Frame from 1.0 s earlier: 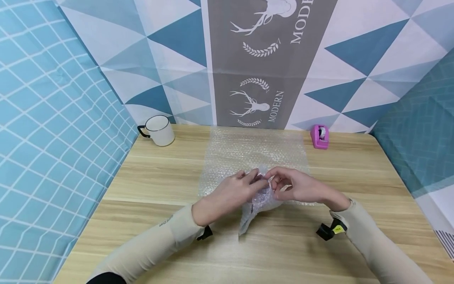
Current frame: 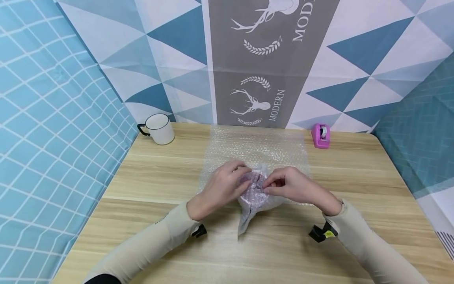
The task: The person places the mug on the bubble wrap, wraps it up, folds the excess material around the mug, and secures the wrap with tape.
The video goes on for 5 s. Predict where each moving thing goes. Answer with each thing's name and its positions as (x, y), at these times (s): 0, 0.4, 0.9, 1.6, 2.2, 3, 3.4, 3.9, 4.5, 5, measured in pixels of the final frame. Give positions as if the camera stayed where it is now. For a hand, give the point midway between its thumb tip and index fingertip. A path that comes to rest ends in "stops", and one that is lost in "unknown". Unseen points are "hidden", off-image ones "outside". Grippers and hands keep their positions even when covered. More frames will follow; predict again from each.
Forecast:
left hand: (247, 177) (248, 186) (253, 199) (258, 198) stops
right hand: (261, 193) (262, 193) (264, 190) (317, 148) (323, 140) (324, 136) (325, 136) (324, 140) (326, 144) (323, 154)

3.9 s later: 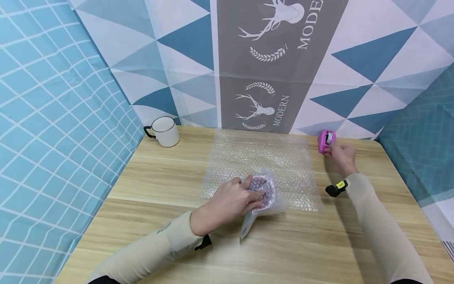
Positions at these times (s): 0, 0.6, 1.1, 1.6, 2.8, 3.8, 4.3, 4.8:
strip of clear tape: hidden hidden (330, 154) (329, 158) (329, 154) (330, 159) (274, 164) (258, 177)
right hand: (328, 146) (329, 149) (326, 159) (326, 167) (328, 165) (322, 163) (276, 165) (258, 177)

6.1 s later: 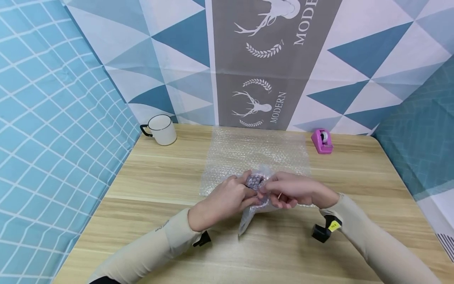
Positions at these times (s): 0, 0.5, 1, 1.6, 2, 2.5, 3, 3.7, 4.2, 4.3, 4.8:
right hand: (259, 198) (266, 202) (260, 194) (277, 190) (275, 177) (271, 178) (264, 193) (267, 212) (282, 185) (281, 175) (262, 166)

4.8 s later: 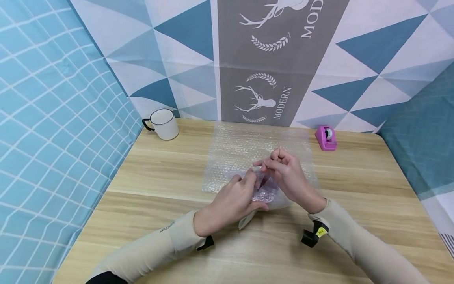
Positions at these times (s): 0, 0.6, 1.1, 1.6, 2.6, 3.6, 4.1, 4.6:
left hand: (259, 196) (261, 189) (261, 192) (263, 193) (261, 191) (260, 197) (260, 196) (257, 182)
right hand: (266, 163) (264, 179) (265, 188) (266, 190) (266, 184) (267, 154) (267, 161) (267, 178)

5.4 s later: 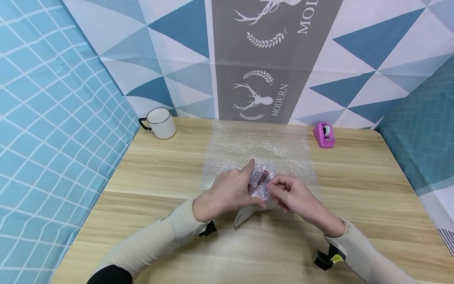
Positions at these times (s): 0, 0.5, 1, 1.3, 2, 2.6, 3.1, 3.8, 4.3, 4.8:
left hand: (257, 186) (257, 189) (258, 190) (257, 190) (247, 181) (254, 180) stops
right hand: (264, 192) (263, 198) (264, 204) (267, 209) (270, 200) (277, 191) (297, 159) (330, 140) (326, 137) (332, 134)

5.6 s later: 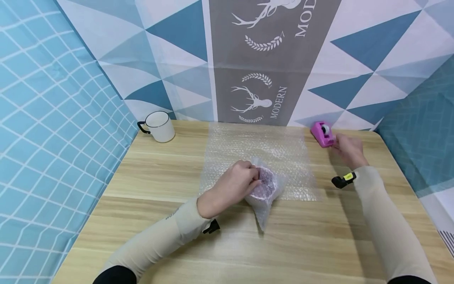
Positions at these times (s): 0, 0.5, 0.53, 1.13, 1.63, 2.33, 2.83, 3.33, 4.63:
strip of clear tape: hidden (333, 141) (333, 141) (331, 146) (334, 148) (264, 185) (264, 178) hidden hidden
left hand: (256, 183) (256, 183) (256, 183) (255, 183) (255, 183) (255, 182) (256, 179) (253, 179) (253, 195)

